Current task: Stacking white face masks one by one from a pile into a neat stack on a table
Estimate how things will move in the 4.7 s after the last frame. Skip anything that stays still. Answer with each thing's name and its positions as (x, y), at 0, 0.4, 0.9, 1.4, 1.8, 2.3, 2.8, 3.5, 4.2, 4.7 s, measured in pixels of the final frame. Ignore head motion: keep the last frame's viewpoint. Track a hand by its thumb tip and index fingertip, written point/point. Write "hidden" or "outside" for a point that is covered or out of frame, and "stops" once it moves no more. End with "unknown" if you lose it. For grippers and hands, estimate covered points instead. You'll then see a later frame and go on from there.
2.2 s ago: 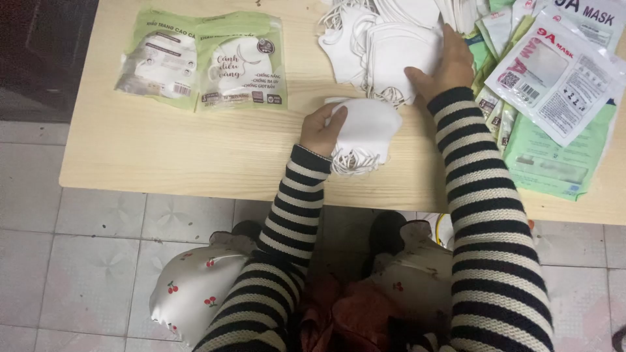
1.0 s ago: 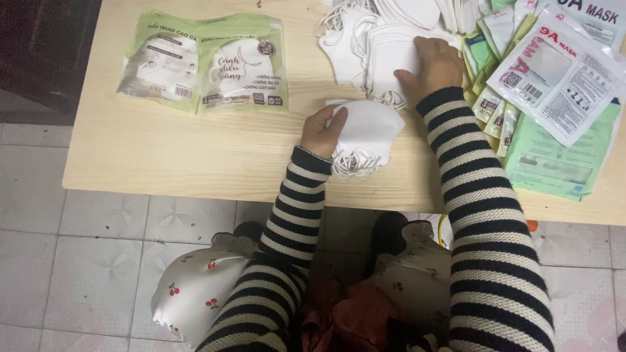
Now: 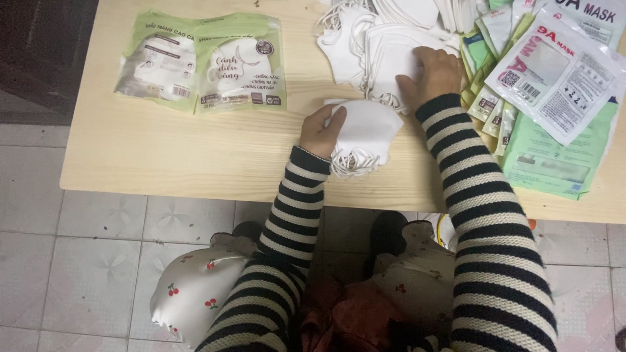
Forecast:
stack of white face masks: (365, 133) (364, 133) (365, 132) (359, 146) (361, 138) (366, 135) (368, 135) (361, 145) (369, 134) (368, 133)
white face mask: (396, 66) (400, 65) (405, 68) (369, 122) (363, 128) (368, 128) (371, 127) hidden hidden hidden
white face mask: hidden hidden hidden hidden (404, 59) (404, 59) (403, 64) (395, 93) (374, 128) (372, 126)
left hand: (342, 109)/(352, 105) (342, 109)/(351, 106) (341, 108)/(350, 104) (336, 104)/(345, 104) (344, 105)/(347, 104) (342, 109)/(350, 104) (347, 119)/(352, 99) (335, 100)/(356, 112) (346, 110)/(356, 118) (344, 109)/(355, 108)
right hand: (399, 76)/(415, 55) (410, 69)/(429, 38) (436, 41)/(434, 42) (379, 100)/(379, 92) (366, 106)/(368, 101) (402, 80)/(435, 44) (409, 84)/(428, 50) (416, 77)/(414, 82) (403, 74)/(431, 40) (428, 49)/(428, 53)

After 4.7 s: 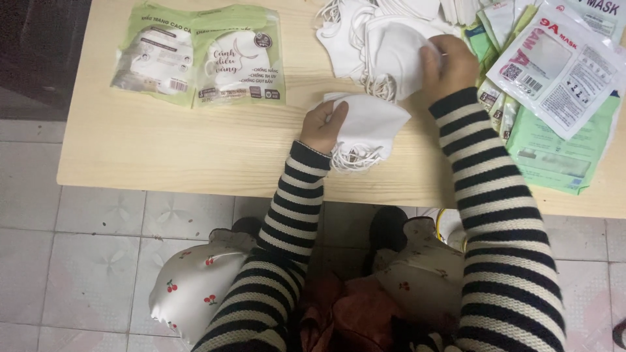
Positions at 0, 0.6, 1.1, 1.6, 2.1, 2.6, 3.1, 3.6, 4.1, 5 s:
stack of white face masks: (368, 128) (360, 141) (370, 130) (370, 129) (360, 135) (364, 134) (370, 128) (371, 130) (363, 141) (368, 127)
white face mask: (401, 59) (375, 115) (375, 123) (375, 122) hidden hidden hidden hidden hidden hidden
white face mask: hidden (399, 46) (399, 46) (394, 55) (397, 74) (369, 118) (373, 120) (376, 121) hidden hidden
white face mask: hidden hidden hidden hidden hidden (393, 48) (393, 48) (398, 52) (370, 103) (370, 116)
left hand: (344, 104)/(355, 103) (346, 93)/(352, 95) (347, 110)/(355, 103) (348, 109)/(355, 102) (341, 103)/(338, 122) (344, 104)/(352, 99) (345, 112)/(352, 93) (353, 118)/(358, 114) (333, 91)/(347, 119) (347, 107)/(355, 102)
right hand: (428, 43)/(429, 47) (387, 93)/(387, 93) (403, 55)/(434, 18) (421, 43)/(422, 41) (425, 60)/(430, 59) (387, 97)/(393, 100) (393, 68)/(430, 24) (435, 43)/(435, 40) (394, 94)/(395, 91) (399, 60)/(435, 18)

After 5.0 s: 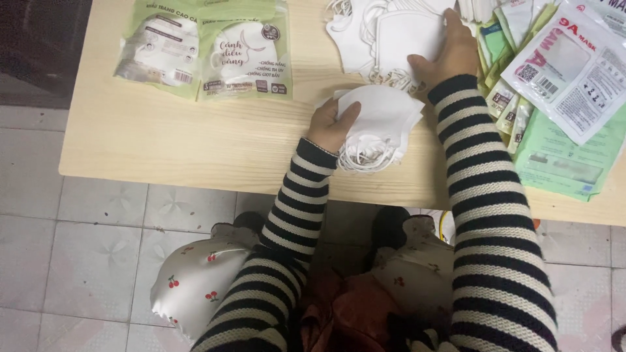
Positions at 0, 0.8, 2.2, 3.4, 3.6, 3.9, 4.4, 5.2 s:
stack of white face masks: (377, 125) (372, 132) (379, 125) (378, 125) (374, 138) (366, 128) (379, 102) (429, 56)
white face mask: (408, 41) (420, 68) (382, 115) (382, 109) (364, 95) (293, 80) (299, 83) (364, 112)
left hand: (356, 104)/(364, 99) (349, 95)/(336, 118) (342, 89)/(350, 89) (357, 101)/(357, 95) (337, 89)/(331, 65) (254, 86)/(251, 66) (256, 82)/(256, 62) (336, 93)/(345, 94)
right hand: (410, 55)/(450, 12) (451, 43)/(459, 31) (415, 97)/(412, 93) (420, 78)/(415, 86) (420, 70)/(419, 74) (364, 133)/(373, 87) (376, 110)/(396, 63) (416, 75)/(443, 30)

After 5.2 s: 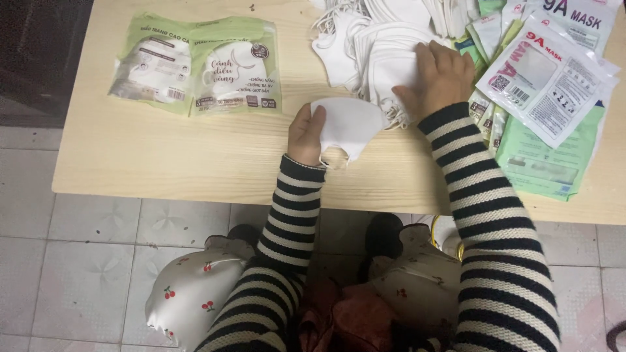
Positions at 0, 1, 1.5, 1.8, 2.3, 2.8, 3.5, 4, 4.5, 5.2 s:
stack of white face masks: (399, 73) (368, 63) stops
white face mask: (348, 124) (353, 130) (352, 129) (350, 126) (332, 132) (339, 130) (337, 123) hidden hidden hidden
small stack of white face masks: hidden (399, 85) (394, 88) (407, 78) (367, 132) (364, 135) (390, 136) (358, 134) (361, 135) (356, 134)
left hand: (321, 108)/(329, 108) (328, 111)/(340, 118) (328, 112)/(339, 114) (327, 111)/(339, 111) (327, 108)/(345, 114) (335, 112)/(348, 111) (311, 107)/(325, 106) (327, 110)/(340, 108) (333, 114)/(345, 110) (330, 113)/(341, 107)
right hand: (396, 88)/(418, 47) (399, 89)/(417, 48) (415, 76)/(418, 68) (422, 58)/(431, 55) (370, 113)/(375, 101) (365, 117)/(370, 107) (391, 110)/(393, 104) (363, 112)/(368, 110) (409, 76)/(408, 79) (424, 74)/(428, 79)

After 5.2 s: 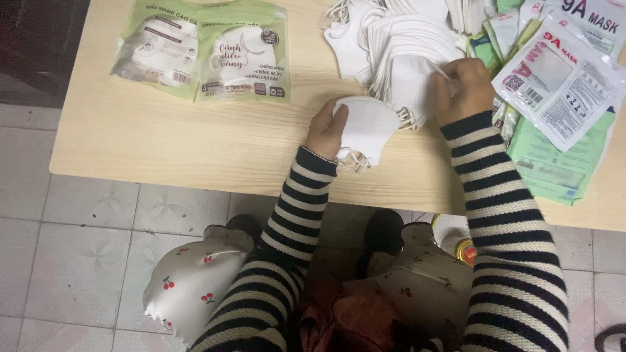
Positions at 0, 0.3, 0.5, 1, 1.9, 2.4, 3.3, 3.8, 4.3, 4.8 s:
small stack of white face masks: (367, 129) (364, 128) (354, 132) (365, 132) stops
white face mask: (413, 86) (421, 74) (383, 113) (368, 127) (373, 126) (372, 126) hidden hidden hidden hidden
white face mask: hidden hidden hidden (416, 80) (416, 80) (412, 85) (374, 127) (374, 128) (372, 128) hidden
left hand: (342, 105)/(353, 100) (339, 104)/(350, 101) (339, 100)/(343, 93) (345, 107)/(343, 89) (350, 111)/(355, 101) stops
right hand: (440, 71)/(443, 76) (449, 57)/(461, 61) (396, 93)/(407, 85) (374, 112)/(383, 110) (417, 94)/(442, 66) (442, 68)/(443, 74) (391, 92)/(393, 92) (407, 94)/(438, 58) (419, 88)/(432, 85) (447, 62)/(451, 71)

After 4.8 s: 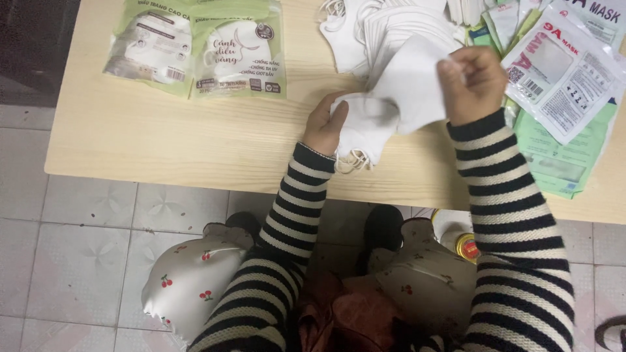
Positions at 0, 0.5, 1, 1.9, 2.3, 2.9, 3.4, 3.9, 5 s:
white face mask: (416, 83) (368, 128) (372, 124) hidden hidden hidden hidden hidden hidden
white face mask: hidden (411, 75) (411, 75) (412, 78) (371, 130) (374, 127) (373, 126) (373, 127) hidden
white face mask: hidden hidden hidden hidden (410, 72) (410, 72) (402, 75) (403, 76) (368, 127)
right hand: (446, 55)/(450, 64) (367, 111)/(372, 106) (409, 88)/(435, 57) (438, 62)/(443, 63) (371, 111)/(373, 106) (409, 87)/(441, 49) (417, 83)/(436, 59) (406, 86)/(424, 63) (361, 123)/(373, 114)

